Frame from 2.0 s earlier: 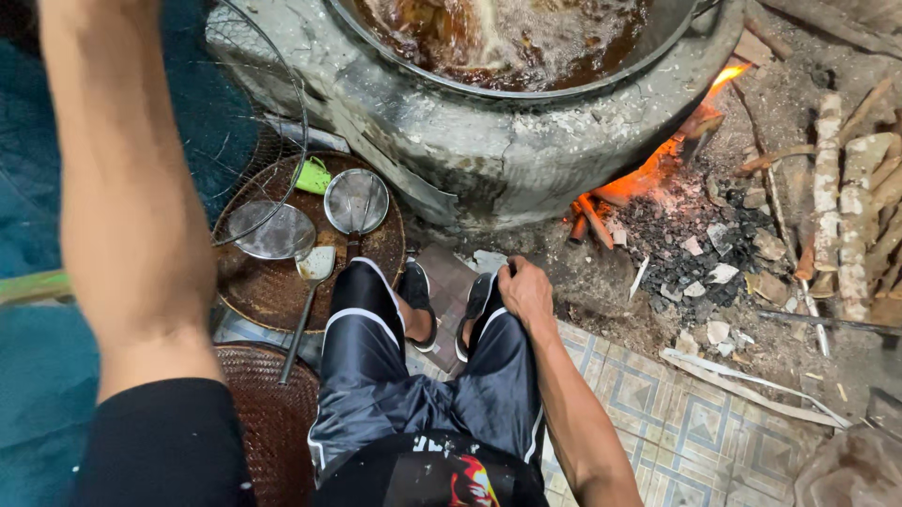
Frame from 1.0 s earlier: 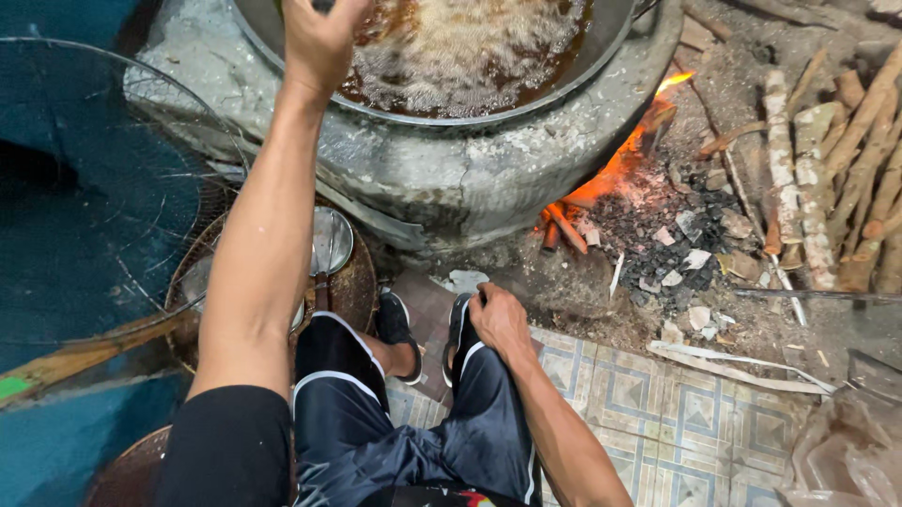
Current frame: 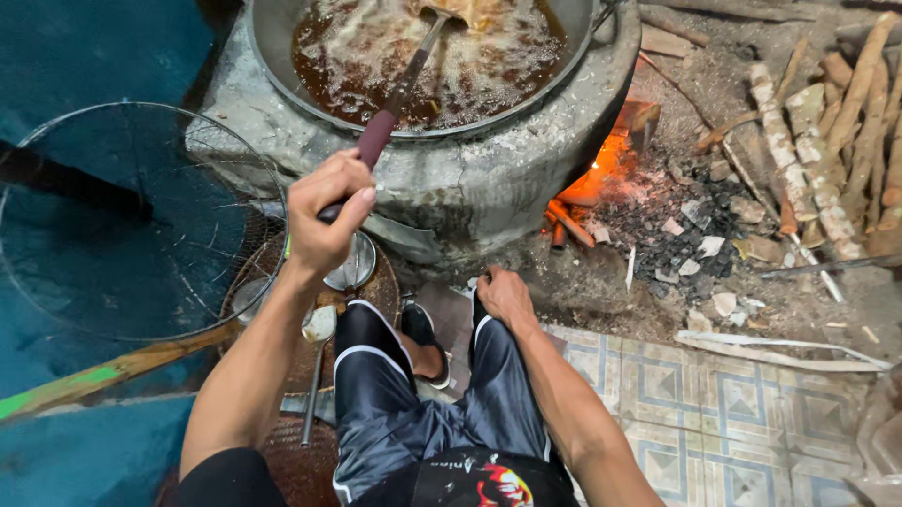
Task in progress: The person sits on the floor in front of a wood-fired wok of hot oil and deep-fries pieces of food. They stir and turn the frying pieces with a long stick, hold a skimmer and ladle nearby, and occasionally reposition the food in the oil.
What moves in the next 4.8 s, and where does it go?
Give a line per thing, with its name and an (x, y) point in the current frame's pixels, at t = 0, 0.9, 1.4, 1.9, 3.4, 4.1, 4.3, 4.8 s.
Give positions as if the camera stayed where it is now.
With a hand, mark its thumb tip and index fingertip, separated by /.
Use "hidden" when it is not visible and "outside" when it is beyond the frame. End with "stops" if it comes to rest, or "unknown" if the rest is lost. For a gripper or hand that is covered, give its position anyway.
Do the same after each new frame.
long spatula with purple grip: (400, 90) (369, 161) (465, 139) hidden (527, 121) (456, 104) (448, 100) (475, 92)
mesh skimmer with long wooden handle: (342, 297) (342, 297) (342, 297) (332, 328) (332, 336) (301, 287) (267, 225) (295, 167)
left hand: (368, 191)/(364, 199) (364, 264)/(366, 259) (433, 263)/(416, 234) (336, 391)/(316, 397) (340, 427)/(339, 432) (327, 436)/(319, 438) (320, 366)/(310, 365) (345, 278)/(329, 280)
right hand: (480, 277)/(488, 273) (461, 272)/(470, 257) (534, 183)/(547, 166) (508, 139)/(515, 128) (698, 185)/(666, 173) (538, 143)/(528, 145) (521, 140)/(512, 143) (639, 110)/(616, 113)

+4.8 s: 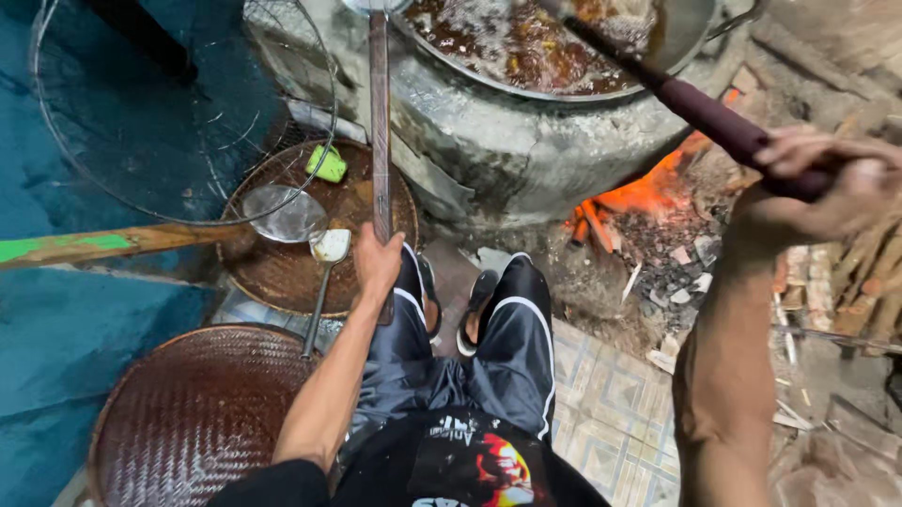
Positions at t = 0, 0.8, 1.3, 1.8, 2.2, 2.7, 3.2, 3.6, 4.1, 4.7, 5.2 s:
long spatula with purple grip: (657, 82) (723, 130) (644, 47) (615, 1) (592, 26) (606, 55) (649, 123) (653, 99) (601, 17) outside (593, 33)
mesh skimmer with long wooden handle: (379, 92) (414, 100) (419, 80) (401, 51) (387, 51) (390, 63) (395, 66) (394, 60) (398, 52) stops
left hand: (402, 231)/(382, 227) (420, 230)/(399, 226) (410, 243)/(393, 223) (410, 213)/(388, 194) (401, 208)/(366, 180) (399, 212)/(374, 194) stops
right hand: (863, 170)/(822, 162) outside (808, 92)/(775, 98) (722, 25)/(701, 38) (654, 61)/(641, 77) (752, 99)/(729, 120) outside (880, 156)/(841, 178) (702, 59)/(679, 70) (703, 40)/(678, 50) (727, 82)/(698, 95)

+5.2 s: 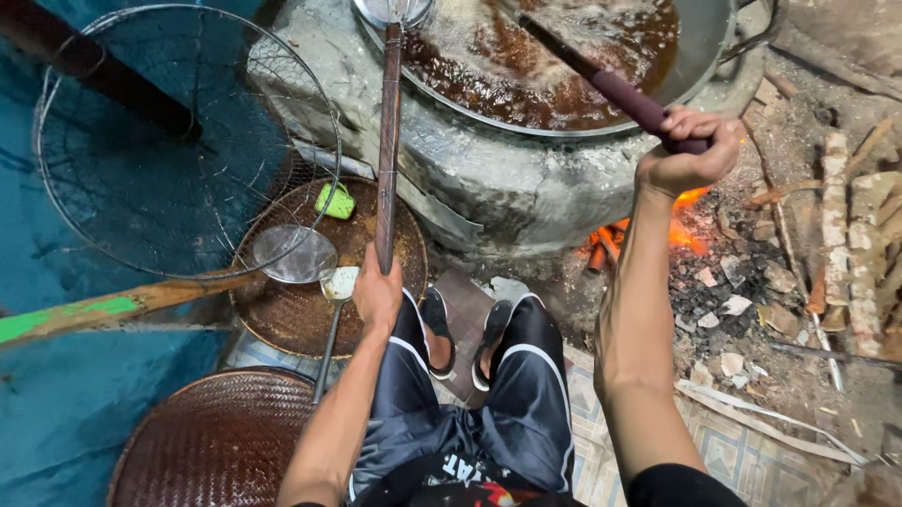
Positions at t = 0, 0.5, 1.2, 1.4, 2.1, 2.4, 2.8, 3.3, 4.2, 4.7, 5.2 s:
long spatula with purple grip: (592, 75) (653, 124) (774, 183) (739, 176) (592, 82) (570, 61) (586, 105) (561, 166) (573, 171) (570, 165) (562, 162)
mesh skimmer with long wooden handle: (390, 106) (390, 107) (391, 111) (392, 112) (393, 107) (392, 105) (389, 90) outside (607, 61) (521, 36) (444, 61)
left hand: (396, 259)/(375, 241) (398, 254)/(379, 241) (399, 255)/(379, 243) (400, 257)/(380, 244) (399, 260)/(378, 243) (400, 262)/(379, 244) (374, 231)/(351, 217) (470, 67)/(465, 54) (551, 115)/(547, 99) (440, 151)/(429, 120) (376, 210)/(359, 179)
right hand: (741, 121)/(709, 135) (893, 170)/(858, 181) outside outside (700, 142)/(676, 149) (634, 125)/(614, 133) (634, 197)/(612, 204) (559, 292)/(552, 297) (575, 291)/(570, 298) (582, 292)/(574, 295) (585, 291)/(574, 296)

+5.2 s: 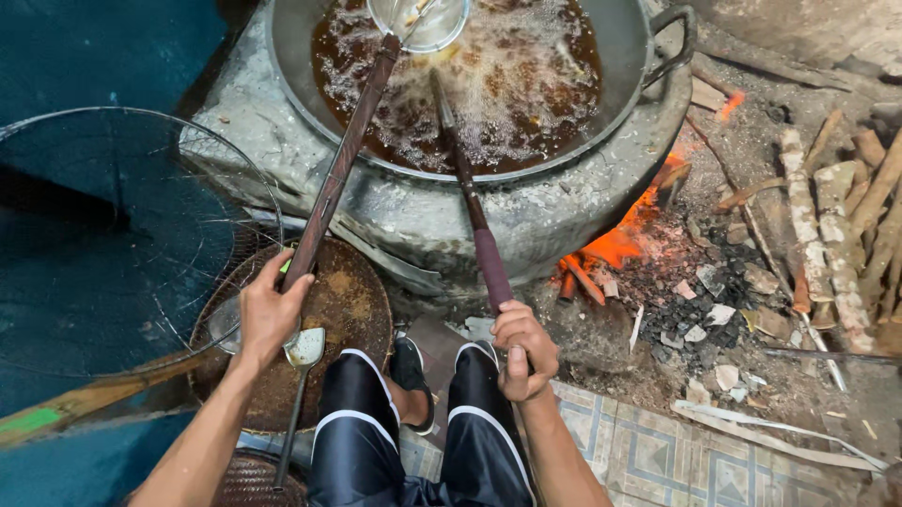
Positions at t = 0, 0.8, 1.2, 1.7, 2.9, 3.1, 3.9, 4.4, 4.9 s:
long spatula with purple grip: (475, 213) (474, 215) (473, 214) (479, 191) (708, 254) (741, 263) (494, 156) (477, 100) (490, 88)
mesh skimmer with long wooden handle: (358, 123) (347, 150) (342, 157) (327, 156) (325, 215) (326, 201) (335, 191) (341, 165) (338, 189)
left hand: (308, 277)/(288, 248) (278, 292)/(266, 266) (322, 301)/(302, 293) (322, 313)/(302, 305) (307, 360)/(289, 352) (308, 352)/(291, 346) (314, 345)/(294, 334) (317, 329)/(297, 320) (321, 342)/(298, 332)
right hand: (515, 345)/(508, 350) (515, 344)/(507, 350) (515, 344)/(507, 348) (556, 304)/(539, 308) unknown

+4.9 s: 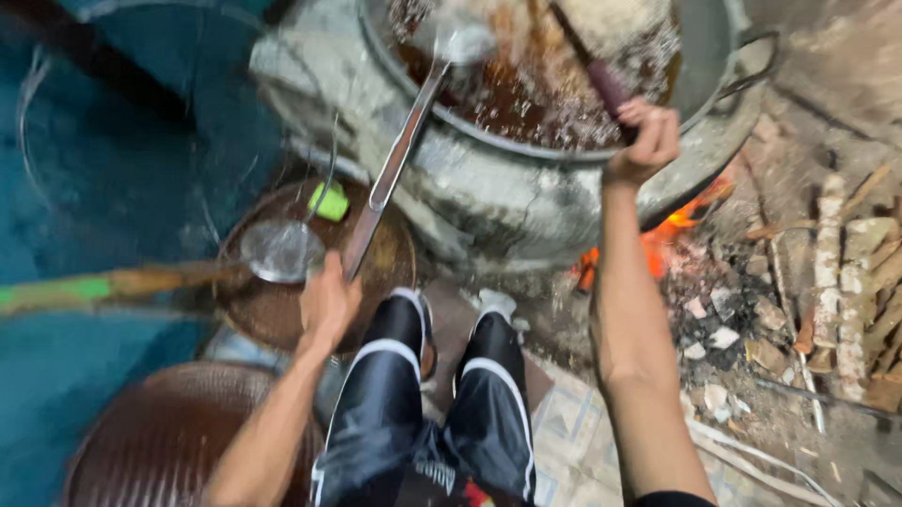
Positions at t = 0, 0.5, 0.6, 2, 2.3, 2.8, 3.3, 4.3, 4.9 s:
long spatula with purple grip: (589, 62) (579, 121) (570, 132) (654, 242) (652, 196) (601, 123) (572, 76) (596, 151) (665, 226)
mesh skimmer with long wooden handle: (407, 134) (381, 193) (377, 198) (425, 148) (422, 158) (427, 151) (423, 129) (412, 135) (417, 120)
left hand: (361, 277)/(341, 263) (325, 334)/(306, 322) (318, 358)/(300, 346) (408, 287)/(385, 276) (393, 316)/(376, 279) (404, 315)/(388, 268) (398, 301)/(385, 242) (389, 284)/(380, 246) (390, 284)/(383, 239)
right hand: (658, 111)/(636, 118) (672, 170)/(653, 180) (659, 190)/(643, 199) outside outside (743, 195)/(704, 200) (631, 123)/(612, 137) (728, 214)/(695, 233) outside

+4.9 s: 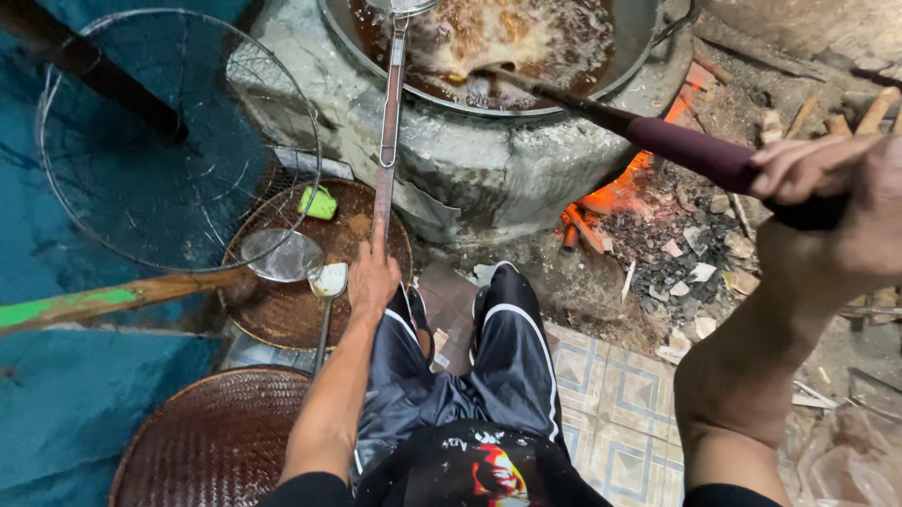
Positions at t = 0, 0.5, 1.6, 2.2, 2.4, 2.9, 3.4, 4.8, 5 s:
long spatula with purple grip: (620, 123) (577, 89) (518, 49) (525, 158) (552, 170) (593, 144) (523, 82) (588, 77) (605, 98)
right hand: (872, 167)/(828, 189) (747, 132)/(728, 136) (537, 90)/(531, 93) (590, 261)/(574, 265) (697, 298)/(656, 299) (800, 224)/(752, 232) (629, 136)/(609, 146) (668, 115)/(644, 130) (718, 148)/(684, 157)

